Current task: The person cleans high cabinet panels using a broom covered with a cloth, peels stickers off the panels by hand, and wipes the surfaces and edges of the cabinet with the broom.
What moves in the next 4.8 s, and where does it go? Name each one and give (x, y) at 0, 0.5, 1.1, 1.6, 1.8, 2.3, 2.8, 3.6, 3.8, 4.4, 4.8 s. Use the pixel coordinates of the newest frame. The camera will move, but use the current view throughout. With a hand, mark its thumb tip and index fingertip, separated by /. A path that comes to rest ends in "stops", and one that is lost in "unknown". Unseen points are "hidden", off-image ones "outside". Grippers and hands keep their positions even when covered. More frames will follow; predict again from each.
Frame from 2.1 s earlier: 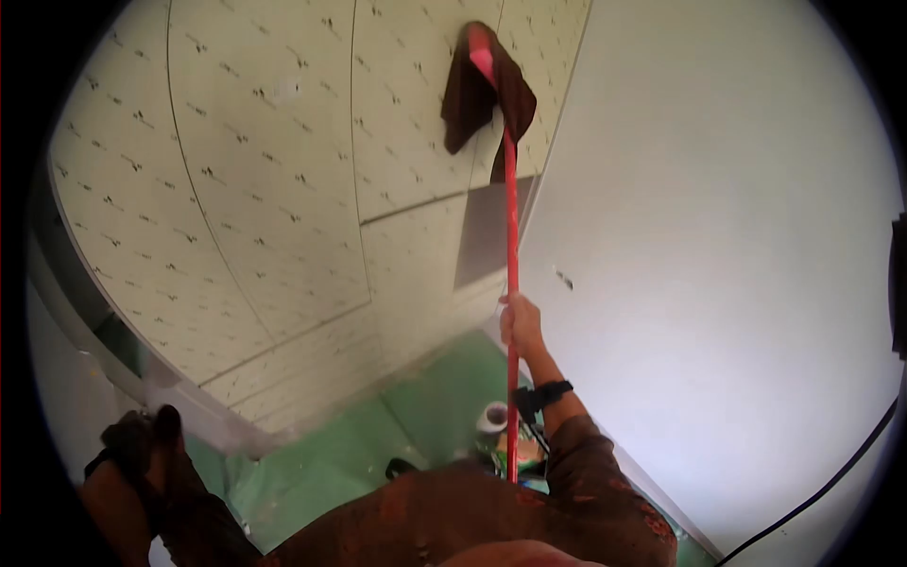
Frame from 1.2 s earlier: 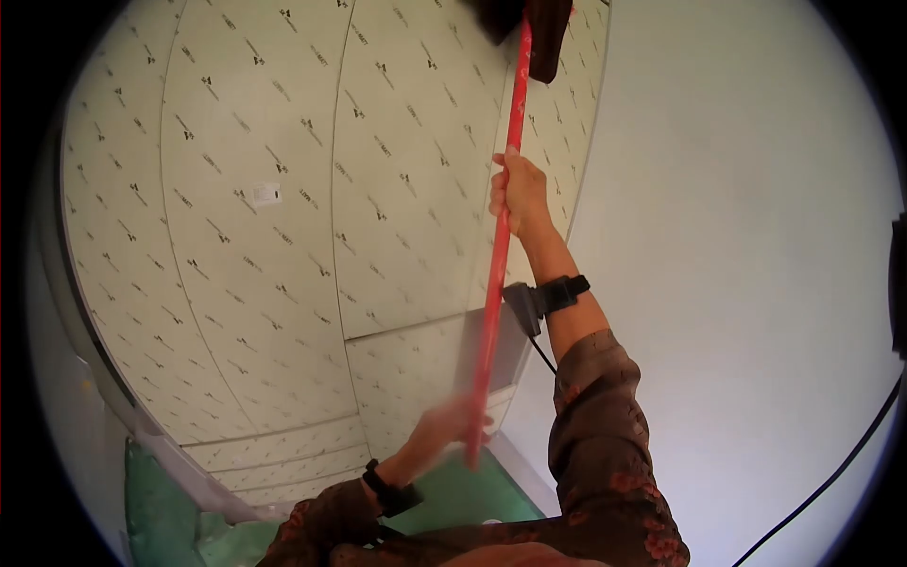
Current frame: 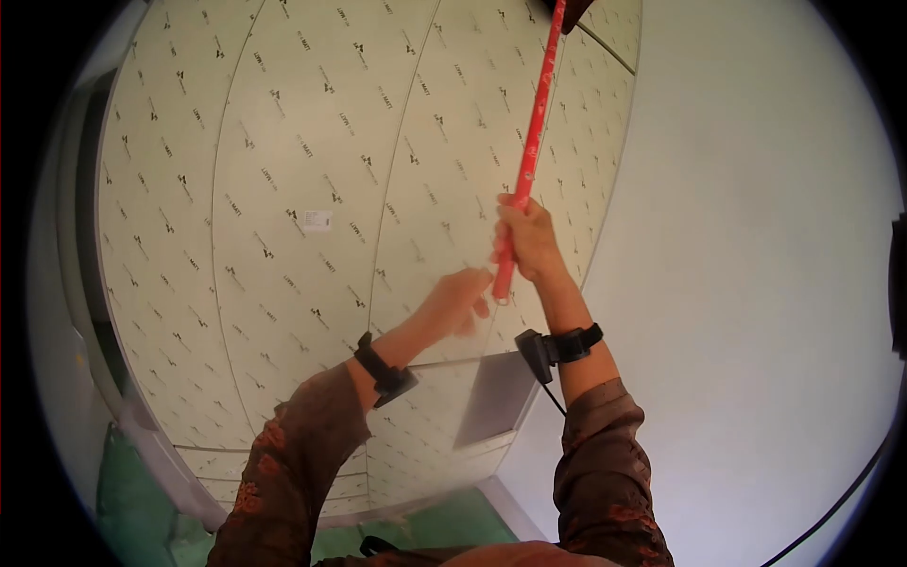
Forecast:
red broom: (541, 99) (604, 72) (545, 21) (555, 15) (563, 29) (540, 86) (491, 116) (419, 96) (400, 148) (358, 189) (368, 144)
dark brown cloth: (570, 11) (607, 0) outside outside hidden hidden hidden hidden hidden hidden hidden
left hand: (476, 259)/(488, 288) (359, 324)/(367, 344) (249, 346)/(258, 363) (274, 336)/(280, 350) (306, 323)/(306, 333) (324, 278)/(323, 268) (312, 255)/(314, 226) stops
right hand: (504, 201)/(501, 195) (607, 156)/(620, 137) (542, 85)/(554, 74) (552, 48)/(553, 49) (556, 52)/(557, 54) (532, 132)/(546, 112) (490, 185)/(504, 161) (408, 100)/(416, 97) (386, 184)/(407, 162) (341, 241)/(341, 249) (372, 90)/(372, 92)

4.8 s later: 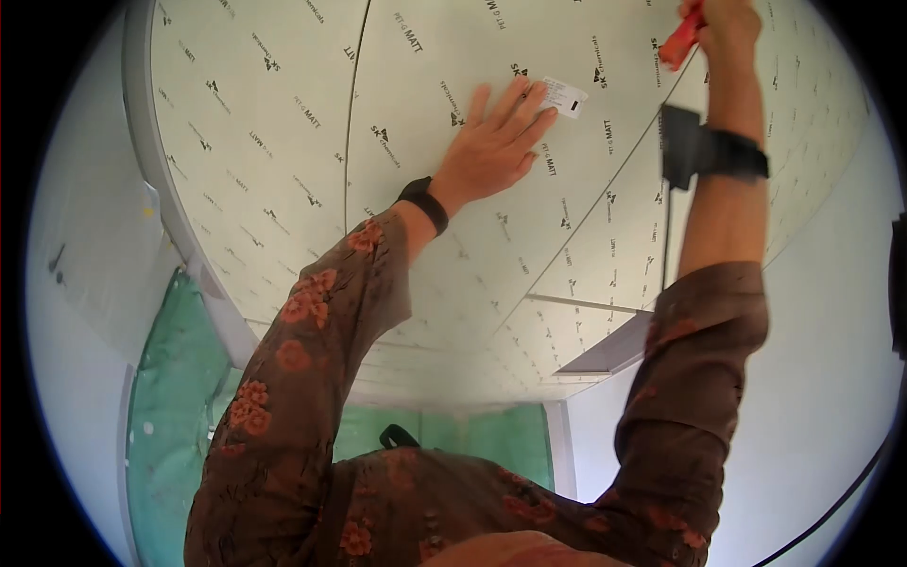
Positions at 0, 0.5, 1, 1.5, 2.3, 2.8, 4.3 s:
red broom: (683, 35) (752, 119) (761, 185) (843, 167) hidden (854, 215) (774, 225)
dark brown cloth: hidden hidden (827, 71) hidden hidden hidden (855, 121)
left hand: (524, 144)/(553, 112) (525, 145)/(553, 113) (528, 141)/(556, 108) (530, 146)/(561, 109) (536, 145)/(570, 110) (535, 142)/(569, 108) (587, 362)/(589, 343)
right hand: outside (696, 159)/(722, 146) (657, 301)/(662, 289) (800, 216)/(789, 213) (871, 155)/(860, 155) (830, 253)/(818, 252) (646, 341)/(647, 339)

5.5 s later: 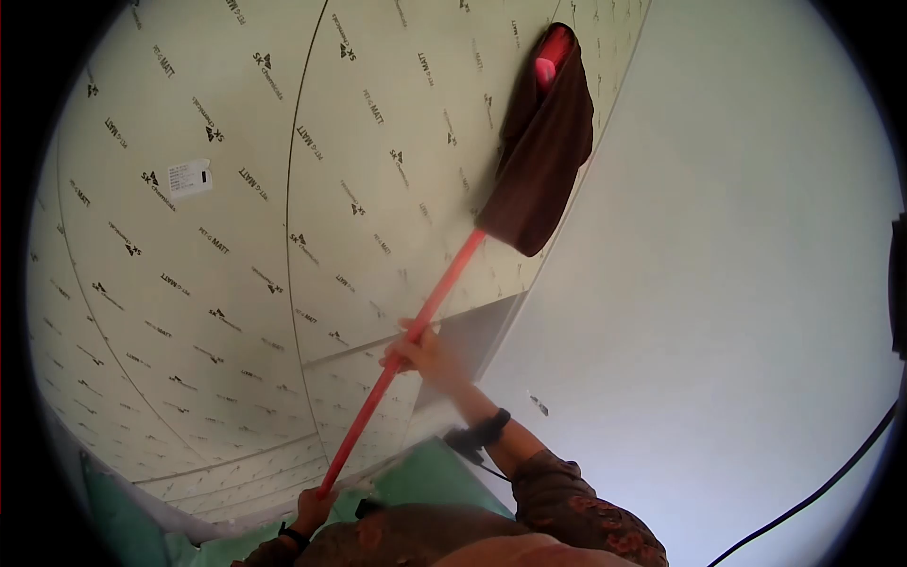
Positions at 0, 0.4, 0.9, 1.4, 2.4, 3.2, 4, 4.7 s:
red broom: (451, 276) (376, 263) (294, 363) (293, 426) (271, 405) (265, 420) stops
dark brown cloth: (543, 142) (451, 106) (339, 177) (338, 225) (269, 202) (253, 203) (249, 199) (247, 199)
left hand: (336, 490)/(327, 499) (354, 479)/(351, 490) (310, 506)/(309, 518) (304, 558)/(302, 566) (310, 485)/(309, 495) (319, 486)/(320, 498) (320, 480)/(320, 490) (320, 478)/(321, 490)
right hand: (401, 334)/(403, 317) (349, 353)/(348, 333) (270, 312)/(269, 310) (265, 404)/(270, 401) (494, 177)/(499, 174) (502, 130)/(501, 135) (510, 130)/(513, 135) (520, 131)/(523, 125)

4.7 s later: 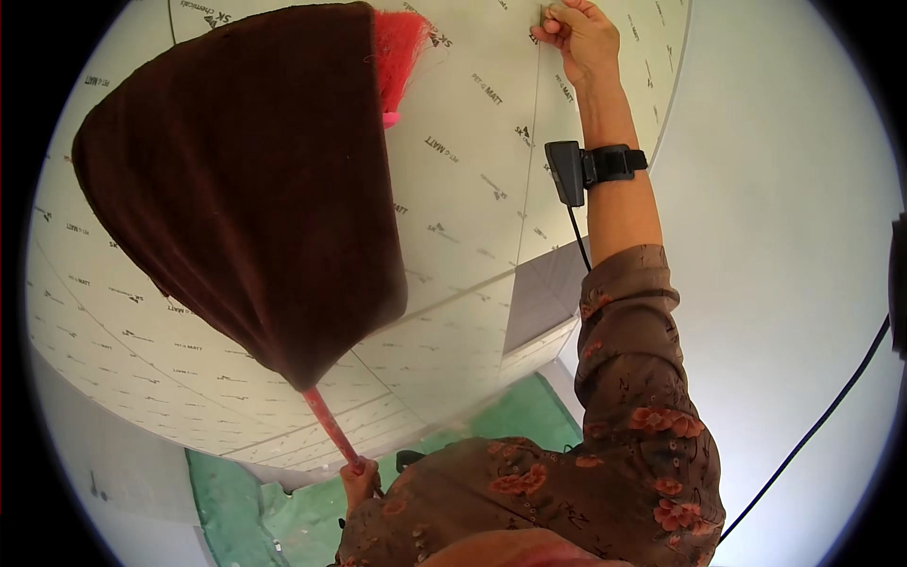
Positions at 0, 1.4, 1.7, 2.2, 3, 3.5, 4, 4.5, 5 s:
red broom: (315, 401) (324, 404) (324, 405) (324, 406) (328, 408) (330, 408) (332, 411) (331, 409) (305, 396)
dark brown cloth: (258, 181) (266, 195) (266, 195) (266, 196) (278, 205) (280, 205) (288, 209) (301, 202) (249, 203)
right hand: (556, 7)/outside outside/(527, 3) (531, 1)/(524, 10) (502, 19)/(513, 21) outside outside outside (451, 219)/(441, 218) (220, 396)/(224, 341)

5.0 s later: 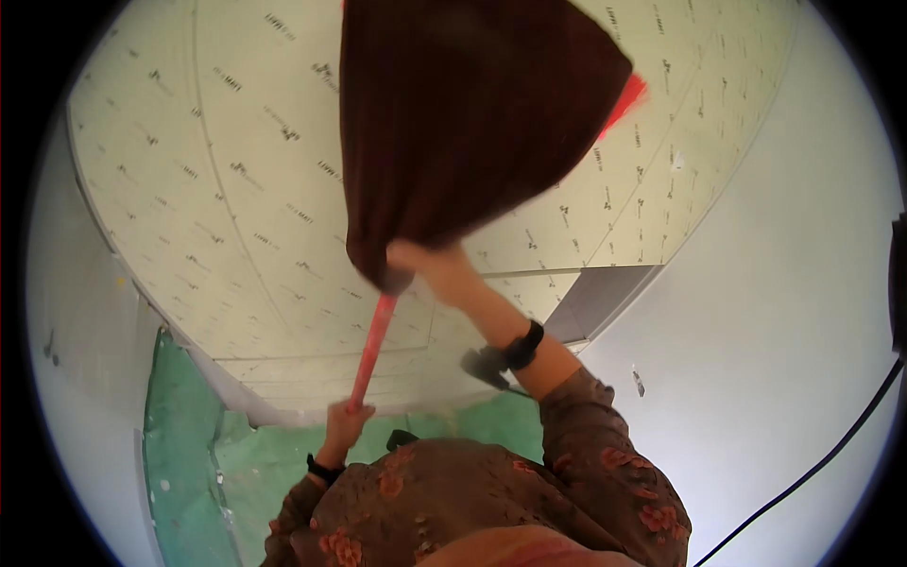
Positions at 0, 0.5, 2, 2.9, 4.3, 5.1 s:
red broom: (383, 312) (357, 289) (262, 378) (247, 378) hidden (248, 327)
dark brown cloth: (461, 120) (385, 117) (278, 195) (238, 205) hidden (182, 185)
white label sticker: (364, 72) (364, 72) (364, 72) (357, 76) (177, 273) (220, 163)
left hand: (371, 403)/(361, 414) (360, 376)/(354, 393) (284, 450)/(280, 465) (278, 449)/(274, 465) unknown
right hand: (388, 254)/(395, 213) (330, 195)/(342, 181) (335, 276)/(335, 266) (377, 78)/(389, 82) (191, 245)/(200, 241) (224, 141)/(234, 133)

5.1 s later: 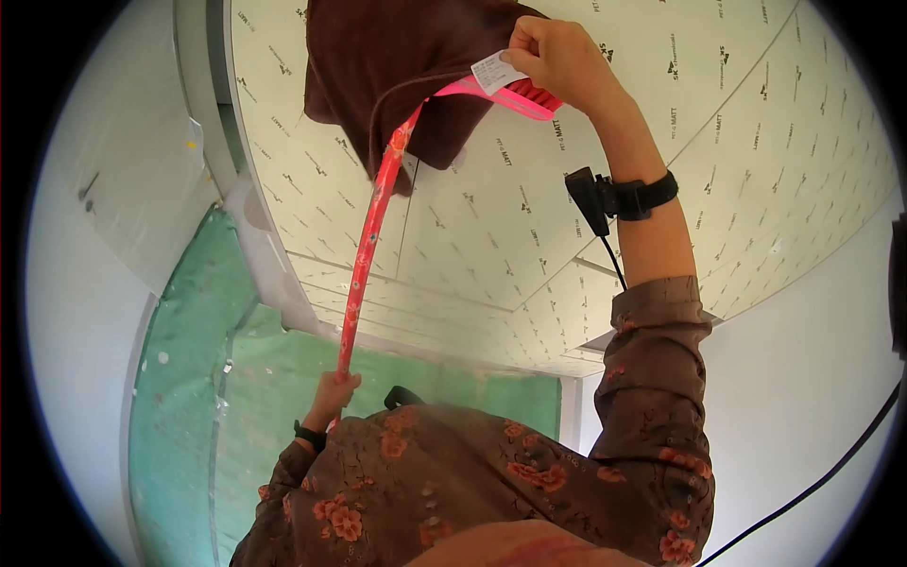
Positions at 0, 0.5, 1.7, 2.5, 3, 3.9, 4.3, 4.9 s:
red broom: (370, 234) (369, 236) (368, 241) (366, 246) (367, 247) (370, 253) (356, 293) (350, 296)
dark brown cloth: (404, 64) (403, 73) (392, 80) (397, 83) (412, 86) (413, 95) (420, 133) (420, 121)
white label sticker: (497, 72) (499, 55) (491, 52) (508, 61) (525, 96) (534, 106) (544, 111) hidden
right hand: (512, 55)/(525, 56) (515, 42)/(532, 41) (509, 38)/(514, 21) (525, 49)/(531, 46) (547, 105)/(551, 87) (425, 159)/(426, 174) (490, 203)/(492, 214) (535, 108)/(531, 84)

